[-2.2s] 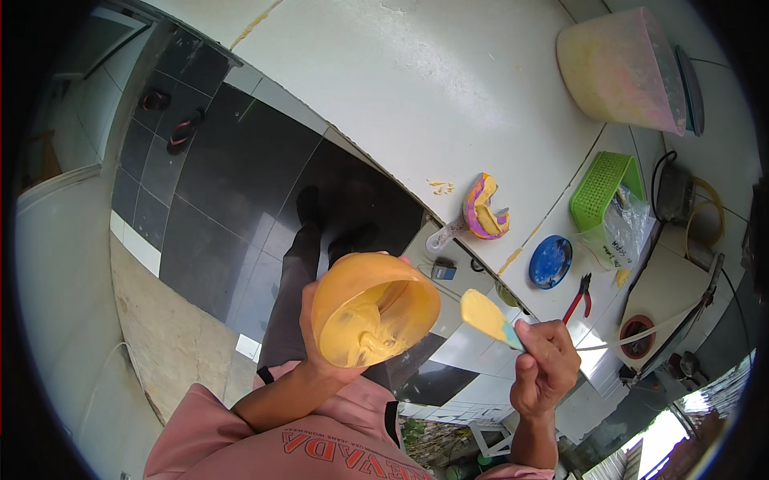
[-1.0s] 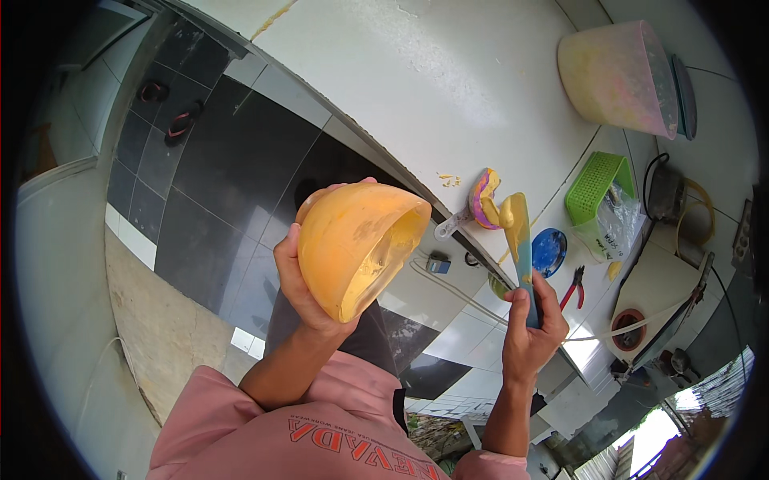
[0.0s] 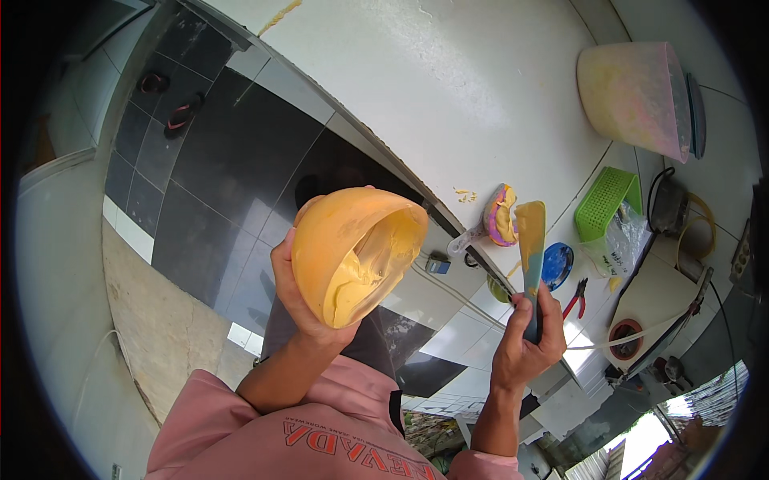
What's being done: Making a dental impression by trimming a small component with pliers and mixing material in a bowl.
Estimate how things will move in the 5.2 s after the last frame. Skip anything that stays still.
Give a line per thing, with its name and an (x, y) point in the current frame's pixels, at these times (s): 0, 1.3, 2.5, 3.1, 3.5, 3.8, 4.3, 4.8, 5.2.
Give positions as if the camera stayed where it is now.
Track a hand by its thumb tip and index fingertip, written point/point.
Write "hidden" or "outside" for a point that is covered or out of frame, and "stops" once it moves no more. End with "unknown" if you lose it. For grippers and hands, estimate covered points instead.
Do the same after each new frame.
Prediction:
orange mixing bowl: (357, 254) (331, 243) (331, 253) (416, 243) (415, 228) (385, 200) (500, 186) (464, 155) (479, 52)
blue spatula: (532, 269) (335, 303) (339, 309) (448, 285) (379, 300) (396, 279) (438, 307) (394, 302) (485, 344)
dental impression tray: (499, 217) (474, 229) (468, 223) (501, 230) stops
left hand: (288, 232)/(332, 193) (289, 193)/(350, 193) (287, 201)/(352, 196) (336, 165)/(401, 182) (338, 146)/(394, 155) (296, 136)/(355, 137) (371, 79)/(468, 81) (333, 77)/(427, 74) (417, 40)/(472, 73)
right hand: (525, 304)/(536, 281) (452, 245)/(437, 239) (459, 265)/(443, 257) (462, 333)/(475, 318) (394, 335)/(398, 297) (395, 323)/(394, 286) (438, 346)/(460, 316) (421, 337)/(410, 301) (491, 372)/(484, 343)

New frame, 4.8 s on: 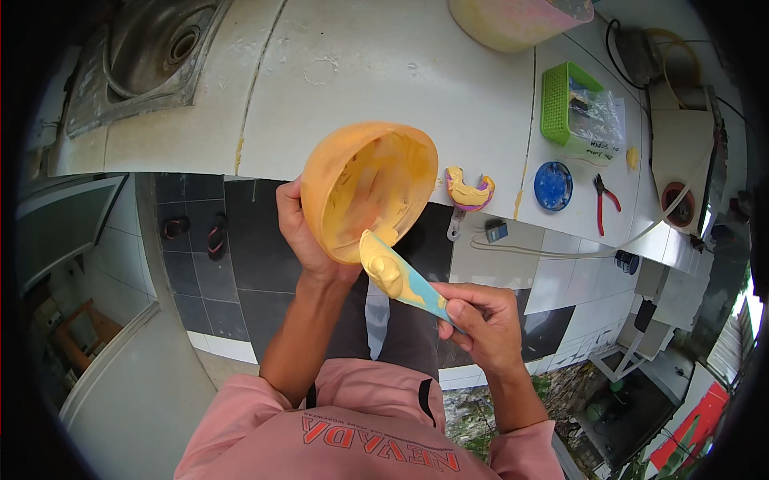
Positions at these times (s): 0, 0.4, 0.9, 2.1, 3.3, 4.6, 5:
orange mixing bowl: (369, 191) (352, 107) (359, 112) stops
blue spatula: (416, 288) (514, 285) (568, 261) (650, 366) (631, 445) outside outside
dental impression tray: (469, 193) (469, 193) (469, 193) (519, 321) (511, 364) (457, 434) (464, 438)
left hand: (291, 182)/(338, 142) (322, 115)/(376, 101) (433, 230)/(436, 225) (439, 402)/(461, 375) (399, 465)/(436, 424) outside outside
right hand: (447, 303)/(428, 282) (529, 305)/(515, 283) (581, 281)/(569, 263) (657, 377)/(683, 378) (654, 432)/(660, 477) unknown

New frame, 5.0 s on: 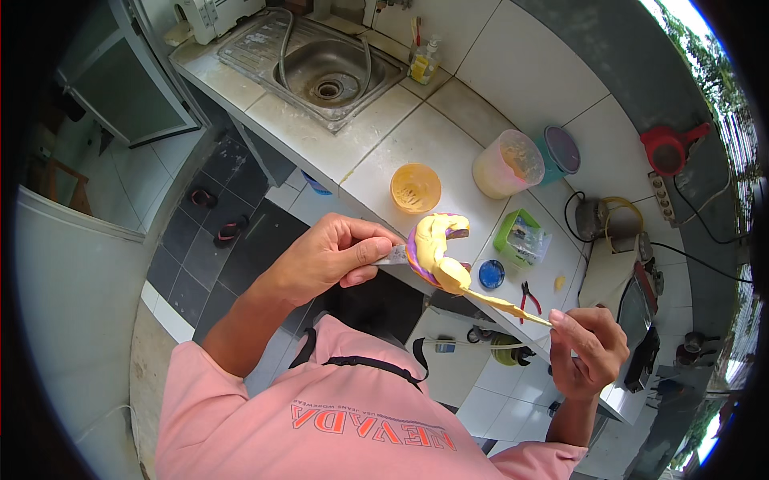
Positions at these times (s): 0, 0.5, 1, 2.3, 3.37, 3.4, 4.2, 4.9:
orange mixing bowl: (416, 188) (416, 188) (416, 188) (416, 188) (416, 188) (416, 188) (420, 190) (402, 152)
blue spatula: (514, 310) (509, 308) (486, 293) (504, 344) (485, 324) (485, 324) (461, 247) (429, 179)
dental impression tray: (434, 253) (417, 255) (398, 253) (443, 259) stops
left hand: (392, 242)/(406, 252) (388, 248)/(401, 258) (376, 250)/(390, 257) (430, 273)/(431, 274) (431, 275)/(432, 276) (431, 275)/(432, 276) (394, 178)/(422, 192) (382, 131)/(412, 140)
right hand: (549, 329)/(554, 310) (547, 328)/(539, 299) (538, 320)/(518, 286) (507, 353)/(509, 346) (485, 335)/(488, 327) (485, 334)/(487, 327) (469, 260)/(465, 252) (433, 196)/(435, 196)

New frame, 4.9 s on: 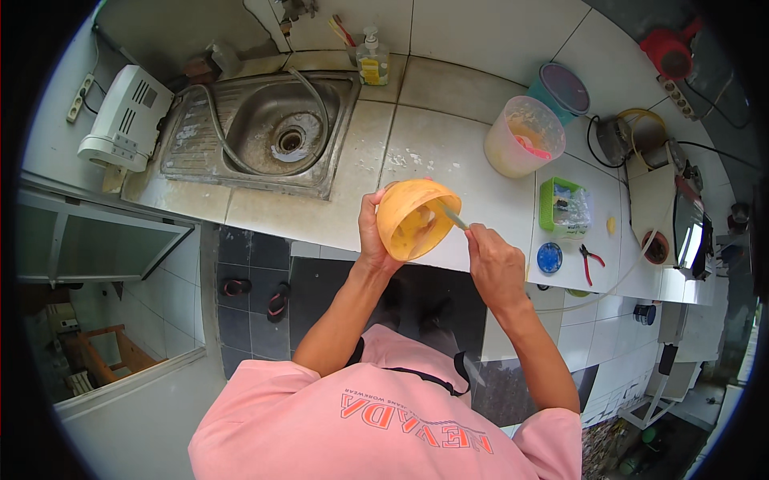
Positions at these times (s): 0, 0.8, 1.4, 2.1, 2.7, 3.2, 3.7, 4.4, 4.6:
orange mixing bowl: (417, 220) (429, 213) (470, 253) (413, 274) (408, 285) (421, 282) (424, 269) stops
blue spatula: (454, 217) (446, 267) (511, 307) (514, 296) (512, 296) (510, 298) (523, 292) (520, 298) (512, 295)
left hand: (377, 189)/(414, 180) (377, 201)/(408, 181) (417, 213)/(454, 201) (373, 259)/(396, 251) (372, 276)/(393, 267) (383, 272)/(411, 262) (383, 262)/(405, 251) (389, 266)/(414, 253) (388, 267)/(410, 254)
right hand: (469, 236)/(470, 233) (451, 296)/(458, 270) (521, 324)/(521, 304) (514, 312)/(519, 299) (517, 310)/(518, 294) (514, 311)/(516, 296) (533, 308)/(530, 288) (532, 317)/(526, 297) (527, 316)/(520, 293)

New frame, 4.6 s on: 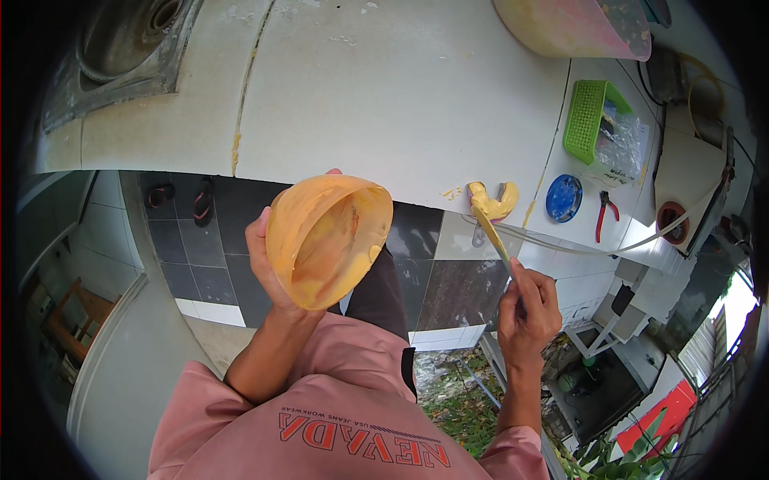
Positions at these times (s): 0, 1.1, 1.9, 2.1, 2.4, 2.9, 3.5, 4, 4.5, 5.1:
orange mixing bowl: (329, 240) (303, 234) (299, 234) (298, 235) (300, 241) (296, 239) (299, 240) (371, 229) (400, 271) (405, 254)
blue spatula: (501, 252) (518, 244) (519, 233) (537, 226) (536, 226) (536, 218) (530, 237) (474, 316) (437, 335) (500, 294)
left hand: (273, 207)/(317, 180) (268, 204)/(293, 176) (259, 206)/(286, 177) (253, 211)/(284, 179) (237, 216)/(285, 178) (234, 217)/(279, 179) (235, 218)/(284, 177) (294, 210)/(342, 183) (311, 233)/(381, 192) (310, 239)/(363, 186)
right hand: (517, 288)/(517, 258) (533, 277)/(531, 245) (539, 266)/(538, 230) (554, 257)/(555, 223) (552, 252)/(555, 220) (554, 245)/(555, 218) (554, 269)/(551, 238) (492, 339)/(490, 318) (467, 335)/(445, 323) (506, 310)/(509, 291)

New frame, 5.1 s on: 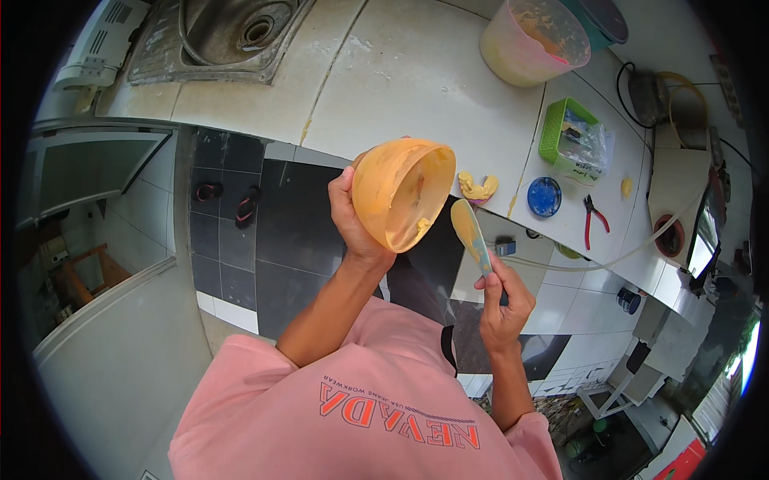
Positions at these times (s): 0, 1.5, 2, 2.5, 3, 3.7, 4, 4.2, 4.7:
orange mixing bowl: (402, 193) (355, 215) (349, 222) (344, 228) (337, 228) (329, 228) (330, 227) (354, 219) (387, 177)
blue spatula: (481, 252) (491, 216) (503, 222) (503, 227) (496, 214) (506, 209) (506, 223) (436, 256) (412, 212)
left hand: (344, 167)/(381, 145) (304, 205)/(335, 179) unknown
right hand: (487, 270)/(487, 248) (497, 236)/(500, 216) (513, 239)/(513, 219) (513, 244)/(511, 224) (508, 233)/(504, 210) (516, 227)/(513, 206) (513, 247)/(513, 224) (457, 277)/(458, 249) (563, 147)/(576, 138)

